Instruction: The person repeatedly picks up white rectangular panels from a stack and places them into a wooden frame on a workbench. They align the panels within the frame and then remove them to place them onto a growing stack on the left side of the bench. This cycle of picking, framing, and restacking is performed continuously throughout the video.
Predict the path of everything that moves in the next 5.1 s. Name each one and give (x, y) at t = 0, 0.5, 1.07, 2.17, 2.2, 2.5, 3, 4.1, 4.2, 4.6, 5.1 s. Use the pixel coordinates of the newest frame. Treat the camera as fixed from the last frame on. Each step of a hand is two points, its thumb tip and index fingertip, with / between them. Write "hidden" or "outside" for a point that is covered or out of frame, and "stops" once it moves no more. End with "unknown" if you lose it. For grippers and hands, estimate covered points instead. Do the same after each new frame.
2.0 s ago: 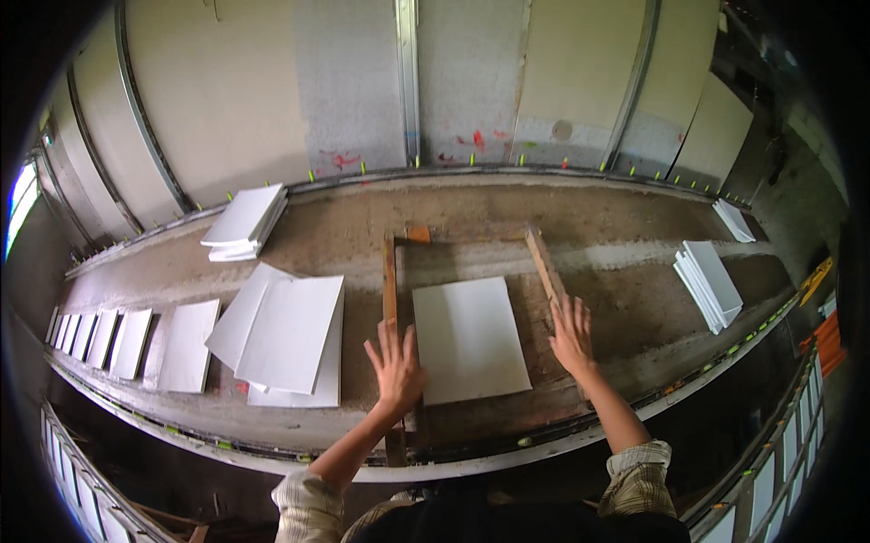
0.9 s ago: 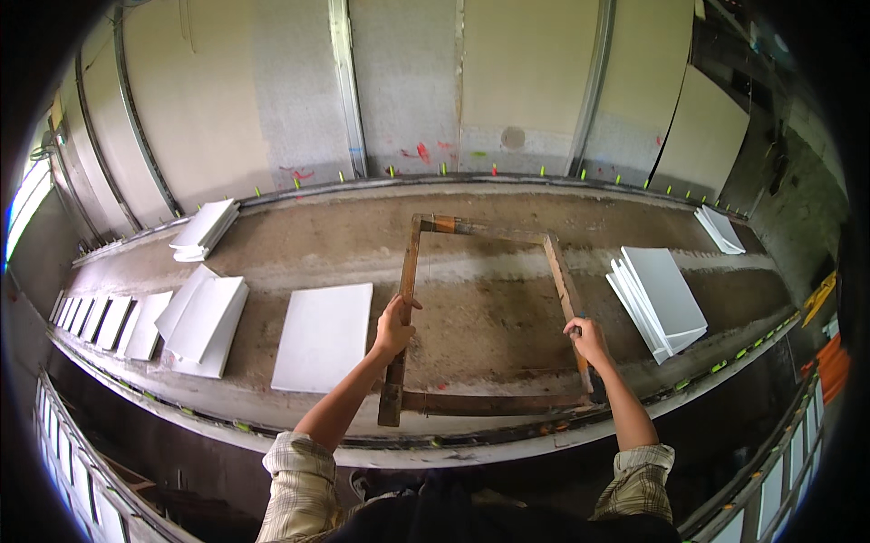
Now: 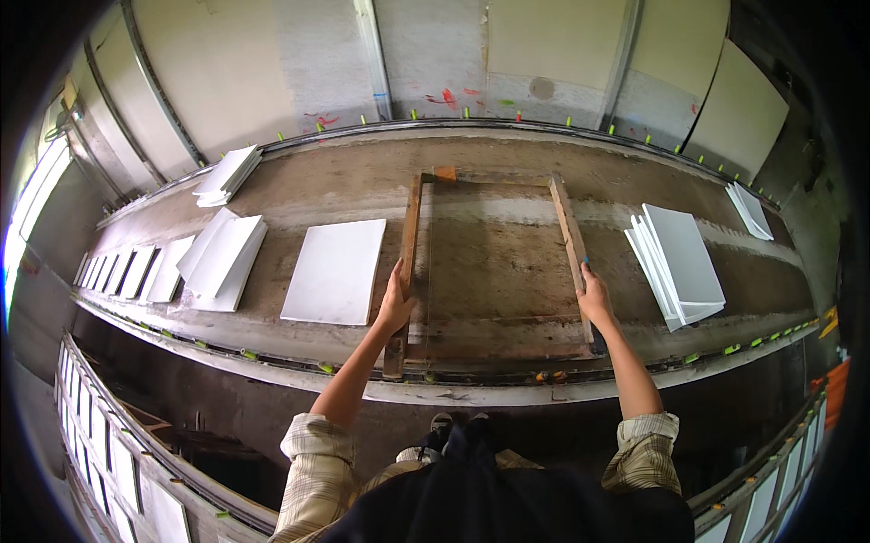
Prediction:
rectangular wooden frame: (492, 265) (516, 276) (516, 278) (507, 266) stops
white rectangular panel: (222, 254) (222, 254) (222, 254) (222, 258) (222, 258) (228, 247) (406, 215) (514, 252) (514, 260) (504, 271) (502, 272)
left hand: (410, 304)/(400, 263) (420, 304)/(421, 269) (431, 312)/(424, 269) (217, 299)/(207, 290) (218, 298)/(208, 289) (212, 289)/(198, 286) (355, 225)/(353, 201) (456, 274)/(451, 253) (454, 271)/(449, 254) (449, 274)/(445, 273) (453, 281)/(450, 279)
right hand: (579, 291)/(584, 263) (592, 296)/(598, 274) (595, 301)/(602, 278) (244, 277)/(270, 263) (246, 278)/(271, 263) (256, 267)/(278, 246) (463, 267)/(488, 240) (559, 261)/(568, 247) (557, 265)/(565, 253) (545, 276)/(553, 263) (540, 282)/(552, 266)

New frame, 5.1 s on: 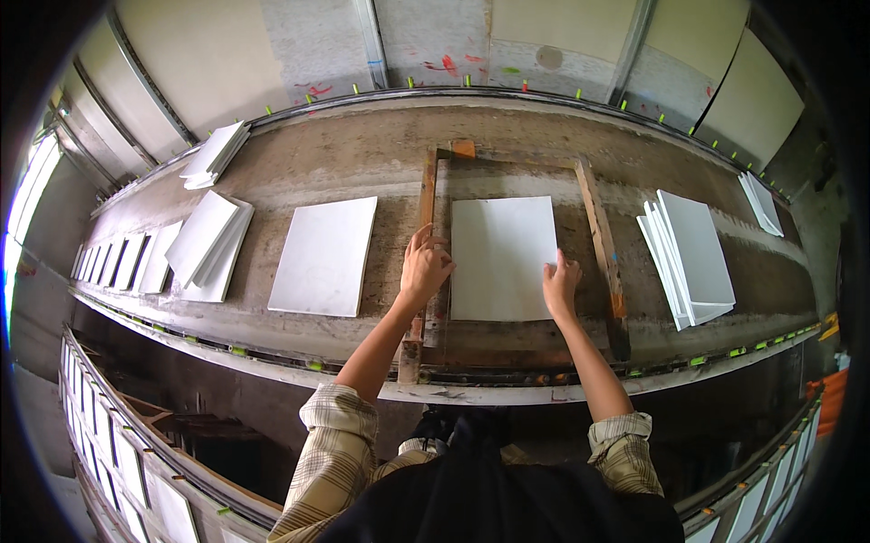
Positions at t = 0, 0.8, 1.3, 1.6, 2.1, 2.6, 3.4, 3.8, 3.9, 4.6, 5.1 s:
left hand: (451, 266)/(448, 263) (447, 267)/(445, 266) (445, 265)/(443, 263) (445, 267)/(445, 266) (446, 265)/(444, 262) (454, 276)/(451, 265) (495, 219)/(480, 193) (485, 221)/(467, 196) (486, 243)/(466, 214) (515, 270)/(511, 228) (533, 272)/(513, 233)
right hand: (545, 267)/(558, 251) (542, 274)/(554, 255) (540, 273)/(551, 254) (542, 274)/(554, 256) (541, 270)/(553, 254) (540, 274)/(555, 255) (504, 218)/(499, 194) (511, 213)/(525, 195) (514, 230)/(531, 208) (521, 246)/(528, 215) (544, 272)/(545, 255)

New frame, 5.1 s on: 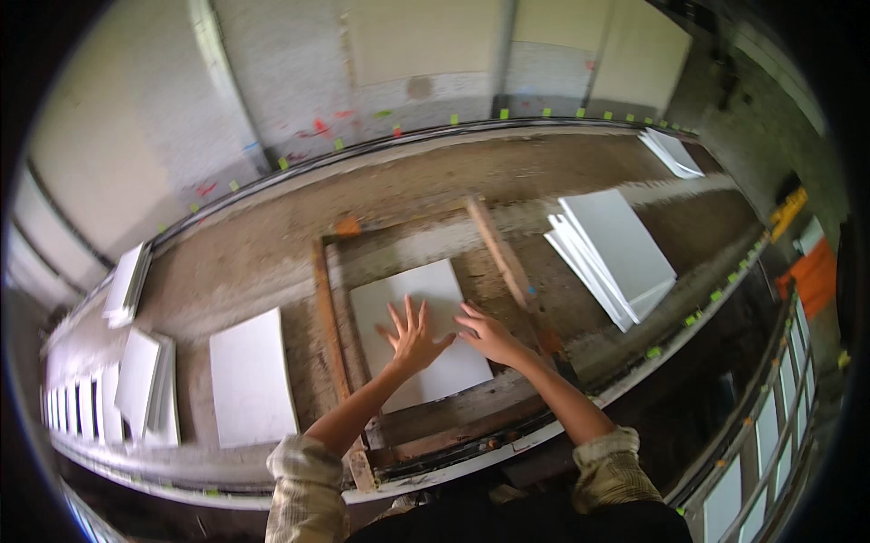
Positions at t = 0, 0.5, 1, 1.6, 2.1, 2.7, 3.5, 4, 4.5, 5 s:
thick stack of white panels: (612, 255) (612, 255) (615, 255) (623, 249) (623, 245) (652, 211) (294, 310) (238, 343) stops
left hand: (457, 332)/(425, 298) (587, 288)/(569, 277) (604, 257)/(600, 267) (603, 252)/(591, 263) (600, 256)/(590, 263) (611, 247)/(598, 250) (263, 358)/(271, 337) (251, 382)/(214, 369) (366, 393)/(327, 352) (338, 383)/(311, 351)
right hand: (467, 330)/(463, 311) (691, 287)/(687, 283) (662, 265)/(651, 270) (662, 257)/(645, 261) (658, 256)/(647, 256) (692, 239)/(687, 216) (391, 280)/(390, 267) (307, 338)/(303, 310) (525, 307)/(531, 267) (507, 303)/(517, 274)

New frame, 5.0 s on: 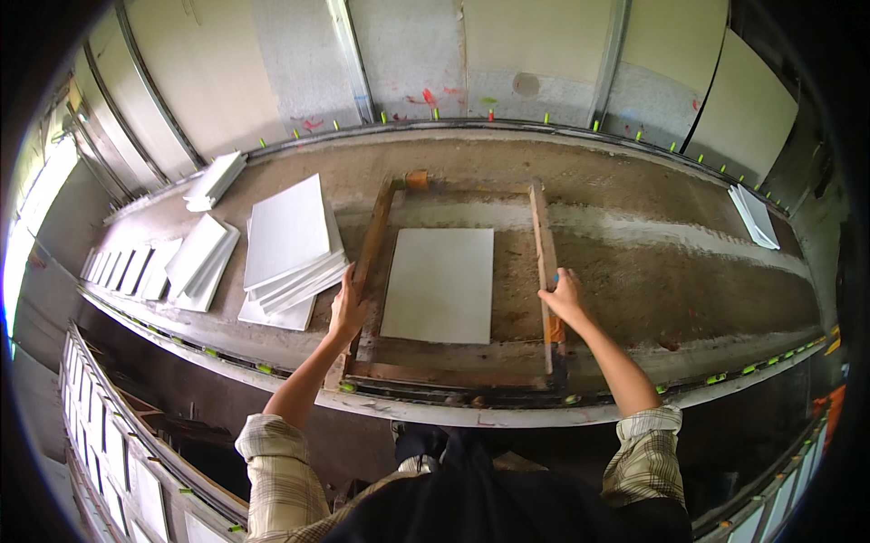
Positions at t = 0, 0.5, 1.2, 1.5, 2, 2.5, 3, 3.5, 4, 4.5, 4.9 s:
rectangular wooden frame: (462, 278) (521, 252) (592, 277) (603, 289) (627, 296) (633, 289) (450, 233) stops
left hand: (363, 301)/(352, 265) (424, 265)/(426, 239) (506, 291)/(507, 271) (516, 305)/(522, 297) (542, 309)/(548, 309) (545, 313)/(554, 311) (462, 330)/(471, 314) (257, 356)/(261, 351) (194, 325)/(183, 327) (189, 295)/(192, 304) (206, 284)/(209, 295)
right hand: (541, 291)/(560, 269) (606, 268)/(618, 247) (648, 294)/(662, 264) (658, 296)/(667, 272) (675, 309)/(683, 287) (677, 313)/(685, 290) (647, 312)/(647, 284) (287, 340)/(274, 328) (221, 266)/(218, 257) (242, 236)/(252, 222) (246, 224)/(260, 214)

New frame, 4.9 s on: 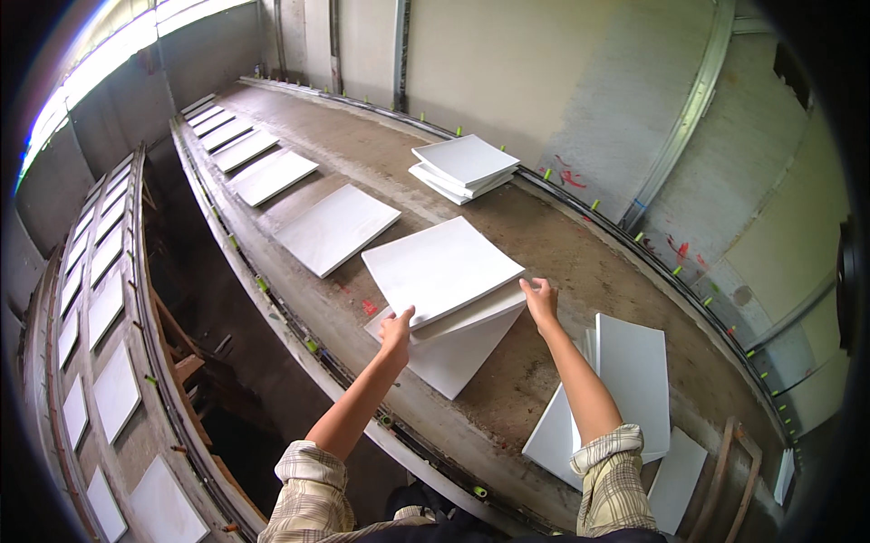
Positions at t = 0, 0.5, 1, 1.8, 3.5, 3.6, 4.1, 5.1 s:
small stack of white panels: (447, 281) (527, 277) (624, 393) (631, 404) stops
white rectangular panel: (442, 269) (525, 258) (629, 380) (743, 477) (713, 511) (713, 511) (712, 513) (717, 517)
left hand: (416, 311)/(396, 313) (493, 339)/(454, 299) (582, 413)/(556, 373) (706, 465)/(689, 425) (694, 513)/(697, 506) (694, 512)/(697, 506) (692, 512)/(696, 507) (722, 486)/(725, 463)
right hand: (522, 283)/(538, 279) (620, 305)/(632, 292) (655, 426)/(680, 409) (735, 505)/(764, 492) (719, 507)/(729, 498) (717, 508)/(728, 500) (717, 510)/(728, 502) (725, 479)/(734, 467)

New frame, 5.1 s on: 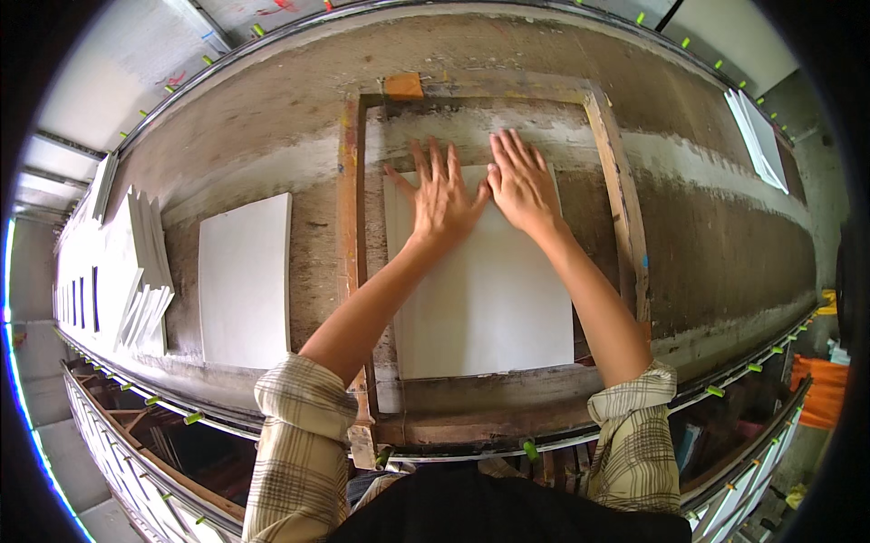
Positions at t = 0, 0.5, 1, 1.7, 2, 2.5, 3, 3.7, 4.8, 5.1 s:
rectangular wooden frame: (492, 258) (492, 258) (492, 258) (533, 257) (661, 236) (672, 251) (696, 266) (697, 271) (586, 233) (586, 233)
left hand: (486, 186)/(443, 146) (463, 238)/(413, 199) (414, 312)/(390, 252) (376, 266)/(377, 210) (550, 246)/(573, 215) (569, 265)/(586, 249) (593, 270)/(611, 258) (618, 284)/(629, 272) (130, 337)/(122, 334) (124, 337)/(117, 336)
right hand: (490, 168)/(501, 135) (499, 230)/(535, 192) (581, 285)/(612, 236) (650, 268)/(668, 228) (707, 258)/(719, 228) (706, 258)/(721, 234) (728, 278)/(741, 257) (728, 285)/(744, 265) (160, 243)/(172, 218) (156, 237)/(160, 217)

